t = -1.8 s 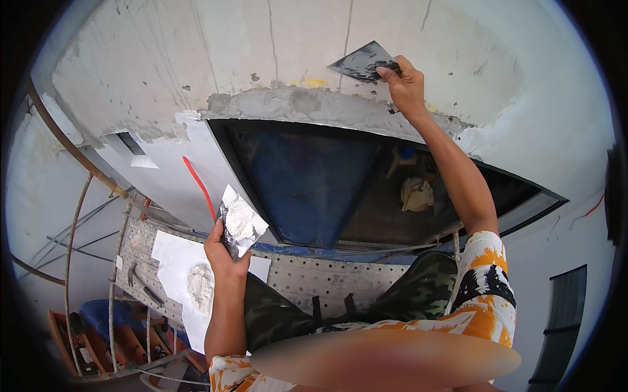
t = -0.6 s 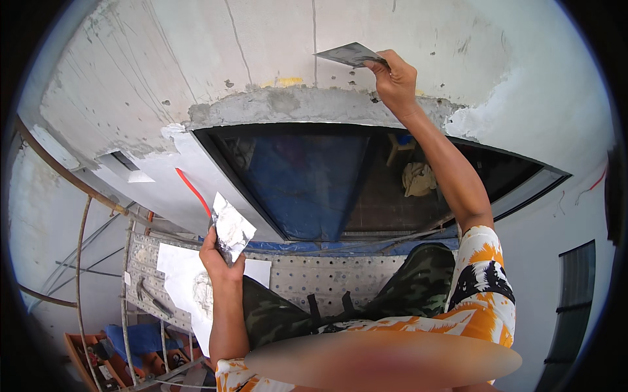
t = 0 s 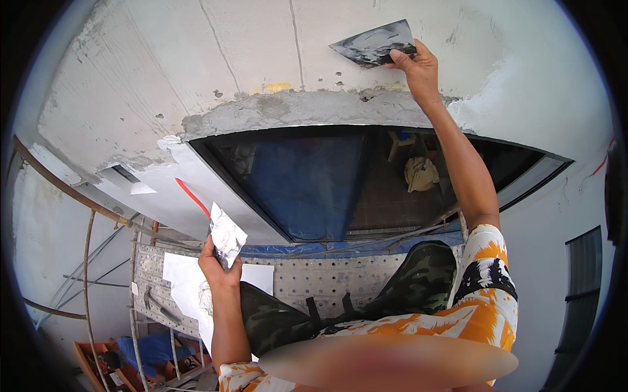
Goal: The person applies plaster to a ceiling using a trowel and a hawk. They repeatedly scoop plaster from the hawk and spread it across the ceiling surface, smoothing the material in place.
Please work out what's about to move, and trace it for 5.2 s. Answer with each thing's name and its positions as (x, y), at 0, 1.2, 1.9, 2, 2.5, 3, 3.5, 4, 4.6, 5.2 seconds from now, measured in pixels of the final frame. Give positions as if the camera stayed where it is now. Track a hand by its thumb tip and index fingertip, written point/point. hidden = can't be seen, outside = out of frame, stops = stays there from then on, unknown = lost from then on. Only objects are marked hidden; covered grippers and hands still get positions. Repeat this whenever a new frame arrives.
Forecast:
flat metal plaster scraper: (377, 45) (466, 55) (411, 52) (426, 33) (386, 30) outside outside outside (422, 2) outside
flat metal plaster scraper: (227, 236) (228, 230) (233, 224) stops
left hand: (208, 236)/(214, 226) (212, 227)/(219, 219) (216, 223)/(221, 216) (215, 222)/(220, 214) (218, 222)/(224, 213) (215, 222)/(221, 213) stops
right hand: (381, 61)/(384, 60) (473, 69)/(471, 63) (431, 57)/(430, 55) (433, 44)/(432, 43) (400, 38)/(402, 37) (423, 11)/(425, 14) (411, 7)/(413, 12) (433, 13)/(437, 13) (416, 16)/(417, 16) outside

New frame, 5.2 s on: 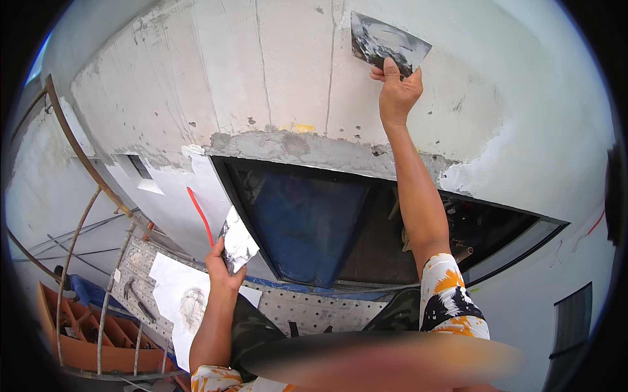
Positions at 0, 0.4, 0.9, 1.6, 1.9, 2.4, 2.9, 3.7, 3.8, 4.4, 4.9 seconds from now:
flat metal plaster scraper: (388, 44) (328, 41) (299, 39) (326, 192) (274, 248) (227, 262) (222, 273) (246, 249) (265, 226) (505, 113) (481, 95)
flat metal plaster scraper: (237, 241) (242, 242) (240, 247) (216, 240) (200, 218) (209, 259) (215, 270) (184, 260) (177, 253) (247, 261) (237, 256)
left hand: (220, 235)/(229, 228) (223, 236)/(234, 228) (220, 241)/(231, 230) (192, 236)/(202, 226) (176, 228)/(181, 212) (191, 248)/(199, 244) (198, 264)/(208, 260) (166, 262)/(171, 254) (160, 250)/(167, 240) (229, 244)/(243, 239) (216, 241)/(229, 233)
right hand: (389, 60)/(391, 57) (337, 49)/(342, 51) (298, 59)/(306, 57) (339, 185)/(334, 175) (287, 233)/(279, 227) (246, 256)/(224, 262) (235, 257)/(220, 269) (252, 240)/(245, 235) (272, 219)/(266, 207) (494, 117)/(505, 113) (483, 111)/(490, 100)

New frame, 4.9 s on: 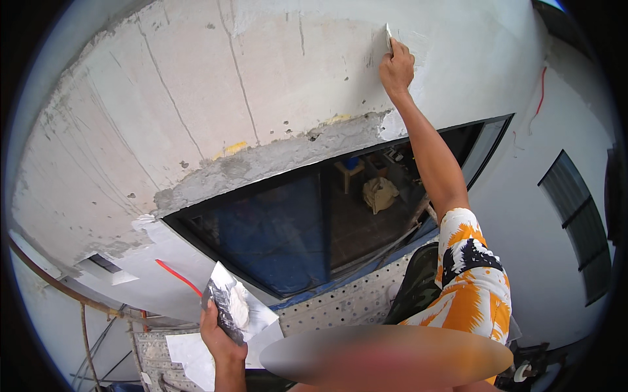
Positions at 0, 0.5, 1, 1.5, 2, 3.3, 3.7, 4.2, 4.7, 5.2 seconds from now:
flat metal plaster scraper: (390, 39) (430, 58) (294, 36) (409, 25) (283, 37) (441, 59) (249, 32) (260, 76) (272, 31) (422, 71)
flat metal plaster scraper: (235, 305) (239, 298) (248, 289) (248, 291) (244, 287) (246, 287) (255, 283) (248, 286) (250, 282) (251, 279)
left hand: (209, 303)/(215, 288) (213, 294)/(222, 281) (222, 285)/(229, 273) (222, 289)/(227, 276) (218, 285)/(220, 270) (220, 284)/(226, 270) (228, 279)/(232, 265) (221, 282)/(224, 270) (224, 278)/(228, 264) (228, 274)/(231, 261)
right hand: (397, 53)/(400, 40) (426, 62)/(432, 50) (293, 55)/(293, 30) (405, 35)/(410, 26) (294, 60)/(291, 35) (435, 60)/(442, 55) (244, 51)/(254, 25) (264, 89)/(244, 71) (277, 40)/(260, 41) (432, 82)/(419, 66)

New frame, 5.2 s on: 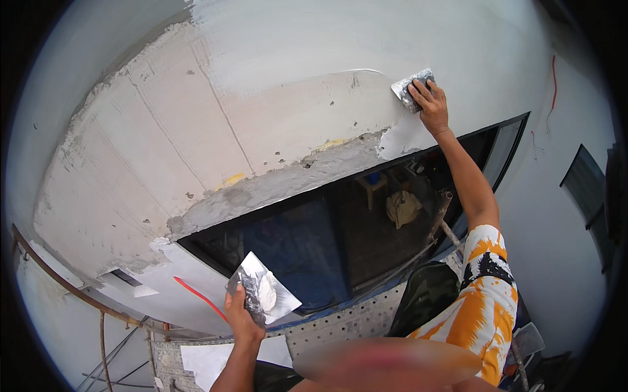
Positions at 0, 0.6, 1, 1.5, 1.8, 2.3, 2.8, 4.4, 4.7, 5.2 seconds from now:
flat metal plaster scraper: (414, 90) (372, 158) (317, 272) (337, 178) (248, 122) (395, 81) (267, 115) (384, 76) (430, 108) (241, 123)
flat metal plaster scraper: (261, 291) (262, 277) (265, 276) (247, 278) (264, 276) (259, 281) (269, 276) (270, 284) (276, 280) (285, 277)
left hand: (240, 286)/(244, 275) (239, 278)/(241, 270) (244, 269)/(249, 261) (225, 278)/(228, 270) (243, 272)/(245, 264) (239, 277)/(241, 268) (249, 272)/(251, 264) (252, 277)/(254, 269) (257, 273)/(260, 265) (266, 270)/(269, 261)
right hand: (425, 99)/(410, 86) (386, 164)/(371, 155) (328, 264)/(304, 277) (344, 191)/(323, 177) (255, 130)/(243, 129) (404, 86)/(388, 80) (273, 126)/(259, 122) (390, 78)/(376, 75) (437, 115)/(427, 101) (251, 133)/(245, 126)

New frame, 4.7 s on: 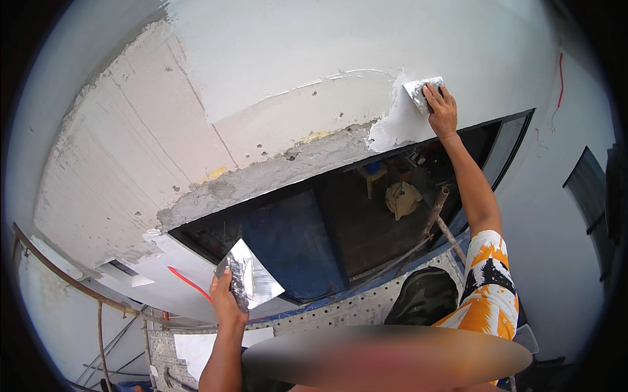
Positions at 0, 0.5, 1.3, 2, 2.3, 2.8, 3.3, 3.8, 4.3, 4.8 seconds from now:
flat metal plaster scraper: (425, 94) (212, 117) (428, 83) (330, 75) (417, 77) (317, 223) (318, 213) (304, 253) (310, 236) (255, 166)
flat metal plaster scraper: (248, 277) (258, 274) (257, 273) (257, 281) (257, 278) (295, 223) (288, 217) (282, 248) (262, 258) (322, 328)
left hand: (229, 269)/(233, 261) (238, 267)/(242, 257) (239, 267)/(242, 259) (238, 273)/(242, 264) (238, 269)/(243, 261) (275, 217)/(286, 212) (279, 246)/(279, 219) (256, 247)/(269, 239) (272, 283)/(257, 266) (304, 333)/(312, 320)
right hand: (433, 101)/(421, 86) (221, 126)/(216, 119) (436, 89)/(422, 78) (337, 82)/(322, 80) (427, 83)/(413, 72) (332, 222)/(316, 213) (330, 203)/(318, 201) (324, 263)/(299, 241) (307, 217)/(292, 223) (270, 167)/(259, 165)

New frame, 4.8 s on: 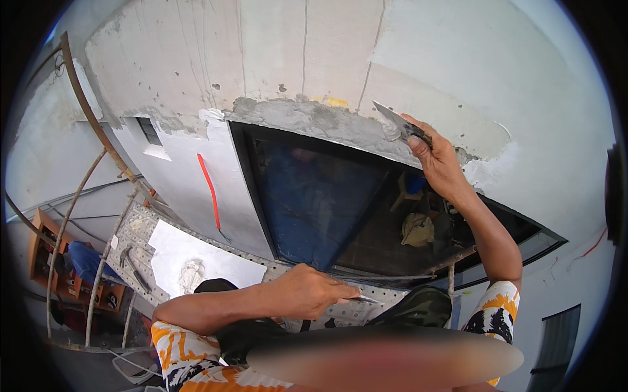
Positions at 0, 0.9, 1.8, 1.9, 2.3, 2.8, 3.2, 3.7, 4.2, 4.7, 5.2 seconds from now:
flat metal plaster scraper: (400, 125) (417, 93) (464, 103) (485, 122) (416, 103) (473, 111) (503, 178) (367, 86) (503, 163) (379, 107) (491, 139)
flat metal plaster scraper: (359, 299) (352, 276) (341, 266) (343, 266) (354, 264) (348, 260) (348, 257) stops
left hand: (339, 296)/(355, 287) (330, 278)/(343, 270) (333, 272)/(342, 265) (334, 270)/(343, 264) (341, 264)/(348, 258) (333, 259)/(339, 253) (336, 255)/(343, 250) (339, 257)/(345, 252) (332, 254)/(338, 249) (337, 253)/(340, 249) (331, 253)/(337, 248)
right hand: (415, 137)/(401, 127) (421, 108)/(408, 96) (465, 112)/(454, 99) (486, 131)/(477, 116) (423, 116)/(411, 104) (476, 119)/(467, 107) (502, 185)/(502, 169) (370, 100)/(368, 91) (506, 171)/(501, 157) (381, 120)/(377, 110) (495, 148)/(487, 135)

